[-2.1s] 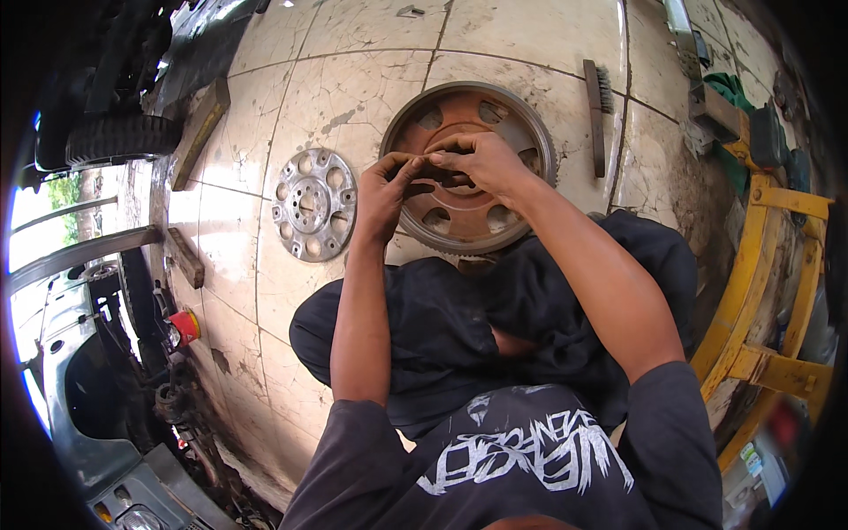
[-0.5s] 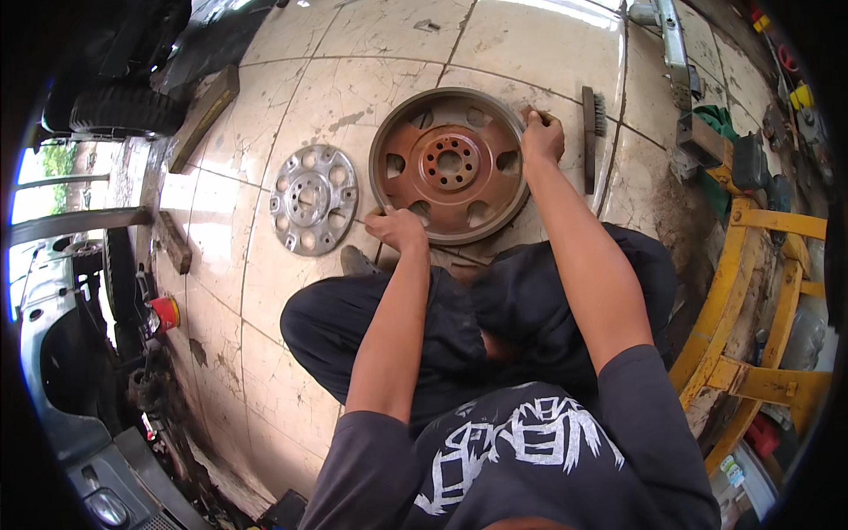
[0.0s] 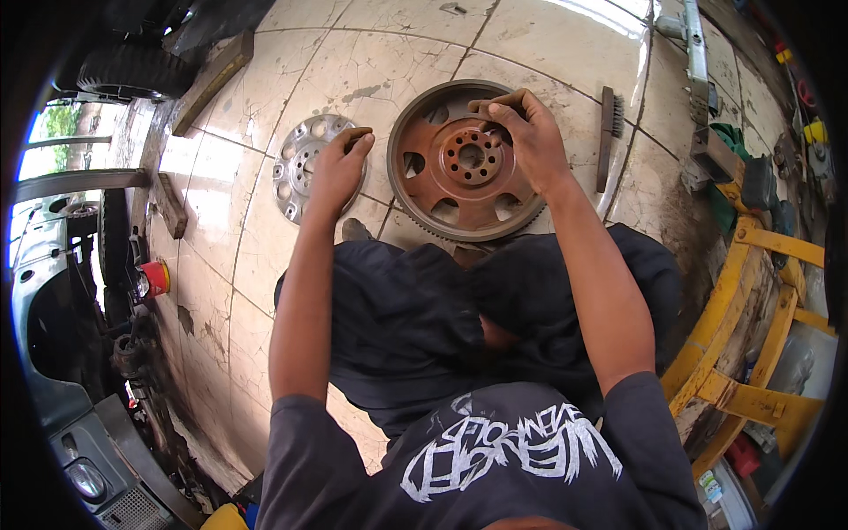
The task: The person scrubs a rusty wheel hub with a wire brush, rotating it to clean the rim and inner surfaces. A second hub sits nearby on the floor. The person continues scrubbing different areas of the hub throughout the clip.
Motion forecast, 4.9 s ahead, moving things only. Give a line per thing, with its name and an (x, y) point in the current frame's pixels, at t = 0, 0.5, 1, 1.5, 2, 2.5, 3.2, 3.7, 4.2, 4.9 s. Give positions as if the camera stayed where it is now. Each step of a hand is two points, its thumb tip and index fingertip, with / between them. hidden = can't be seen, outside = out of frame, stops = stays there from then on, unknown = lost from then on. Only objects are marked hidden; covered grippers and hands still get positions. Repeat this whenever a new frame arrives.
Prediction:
small folded piece of sandpaper: (480, 110) (446, 134) (447, 137) (442, 126) (442, 215) (489, 318) (596, 238) (524, 185) (462, 202) (414, 202)
left hand: (371, 143)/(367, 135) (436, 130)/(440, 128) (442, 142)/(444, 139) (436, 139)/(436, 124) (436, 222)/(438, 201) (429, 429)/(411, 397) (421, 355)/(411, 301) (468, 176)/(470, 174) (467, 205)/(470, 186) (389, 205)/(413, 185)
right hand: (492, 105)/(489, 107) (452, 135)/(458, 131) (443, 140)/(447, 133) (439, 134)/(437, 130) (445, 226)/(445, 211) (515, 349)/(502, 293) (616, 255)/(603, 219) (505, 196)/(518, 165) (470, 226)/(464, 195) (425, 228)/(430, 192)

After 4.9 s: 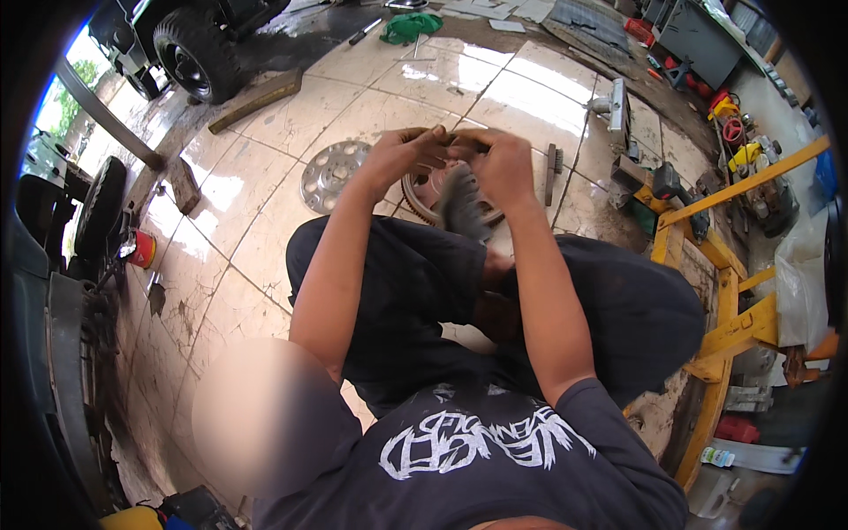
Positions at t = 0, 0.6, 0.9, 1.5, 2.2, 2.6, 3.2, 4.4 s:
rusty toothed flywheel: (437, 185) (460, 180) (463, 186) stops
small folded piece of sandpaper: (449, 140) (441, 200) (423, 208) (423, 209) (422, 209) (420, 206) (411, 191) (411, 185)
left hand: (441, 132)/(444, 143) (414, 150)/(409, 155) (426, 148)/(422, 147) (421, 152)/(420, 151) (419, 150)/(418, 150) (418, 149)/(417, 151) (416, 150)/(414, 152) (413, 150)/(410, 153)
right hand: (455, 150)/(459, 135) (439, 201)/(442, 192) (426, 210)/(427, 200) (426, 209)/(426, 202) (426, 210)/(425, 203) (425, 207)/(424, 202) (419, 198)/(418, 189) (416, 192)/(417, 187)

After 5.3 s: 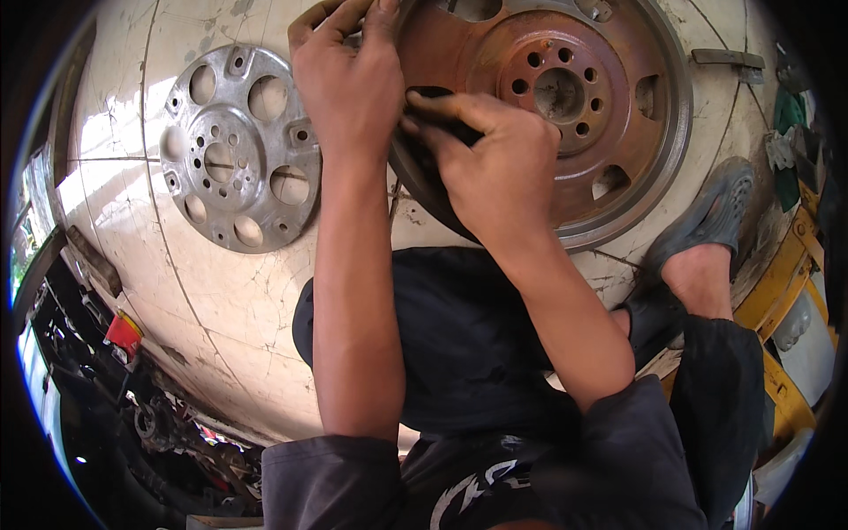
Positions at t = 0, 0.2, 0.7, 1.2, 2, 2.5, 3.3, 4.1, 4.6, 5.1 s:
small folded piece of sandpaper: (408, 113) (448, 185) (450, 174) (478, 164) (571, 103) (592, 104) (474, 201) (426, 157) (440, 183) (456, 193)
left hand: (385, 1)/(366, 1) (385, 2)/(364, 2) outside outside (560, 109)/(567, 80) (568, 105)/(569, 83) outside outside stops
right hand: (426, 129)/(425, 108) (446, 174)/(446, 152) (459, 180)/(459, 150) (472, 171)/(479, 141) (573, 124)/(573, 94) (601, 122)/(596, 82) (489, 207)/(482, 189) (457, 169)/(445, 157) (465, 186)/(453, 175) (477, 195)/(466, 185)

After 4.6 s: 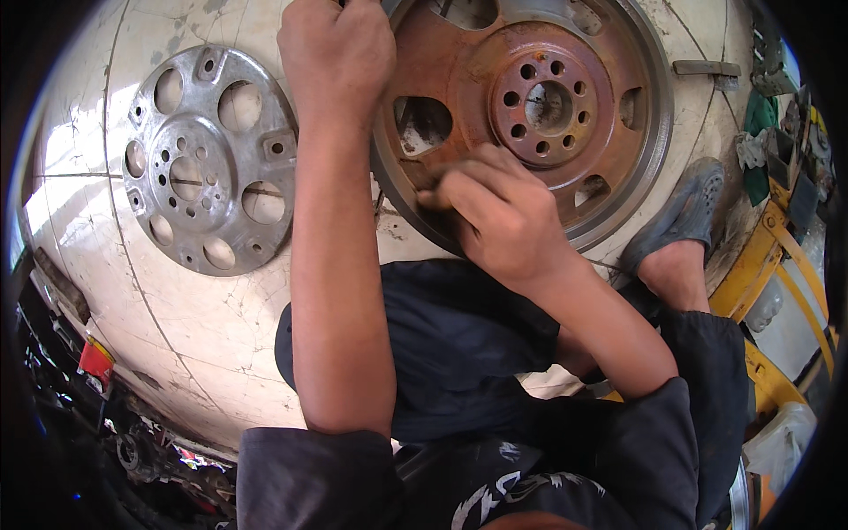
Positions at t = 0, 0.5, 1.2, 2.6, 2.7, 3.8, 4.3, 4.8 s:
small folded piece of sandpaper: (427, 197) (443, 208) (418, 187) (440, 222) (424, 199) (468, 232) (434, 205) (406, 161)
right hand: (452, 200)/(441, 189) (465, 209)/(455, 199) (442, 195)/(437, 182) (452, 269)/(450, 202) (433, 256)/(433, 183) (482, 311)/(479, 207) (437, 311)/(449, 189) (404, 269)/(412, 154)

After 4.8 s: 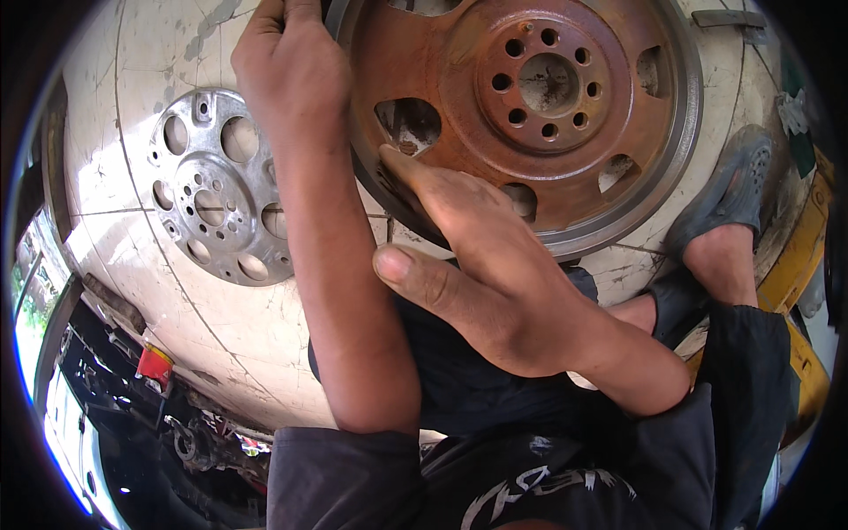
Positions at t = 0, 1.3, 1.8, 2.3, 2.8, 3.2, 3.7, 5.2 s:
small folded piece of sandpaper: (391, 174) (393, 188) (367, 138) (364, 140) (406, 201) (401, 186) (373, 140) (356, 117)
right hand: (392, 289)/(406, 160) (398, 303)/(430, 162) (345, 281)/(389, 127) (345, 303)/(383, 138) (400, 321)/(411, 185) (402, 292)/(423, 170) (378, 258)/(408, 132) (370, 244)/(388, 111)

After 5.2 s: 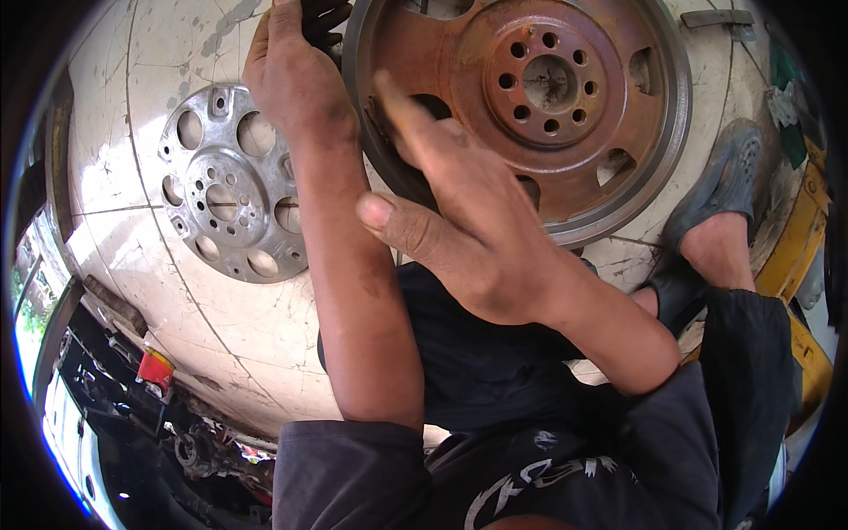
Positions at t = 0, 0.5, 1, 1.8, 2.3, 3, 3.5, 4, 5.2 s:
small folded piece of sandpaper: (376, 113) (402, 162) (434, 202) (430, 193) (462, 217) (367, 113) (386, 146) (372, 84) (368, 93)
left hand: outside outside outside outside outside outside (249, 19)/outside (256, 12)/outside (254, 9)/outside
right hand: (390, 231)/(404, 110) (423, 282)/(432, 153) (449, 309)/(447, 178) (442, 313)/(463, 182) (478, 339)/(483, 195) (351, 270)/(393, 96) (362, 272)/(416, 126) (324, 189)/(395, 65) (340, 185)/(390, 75)

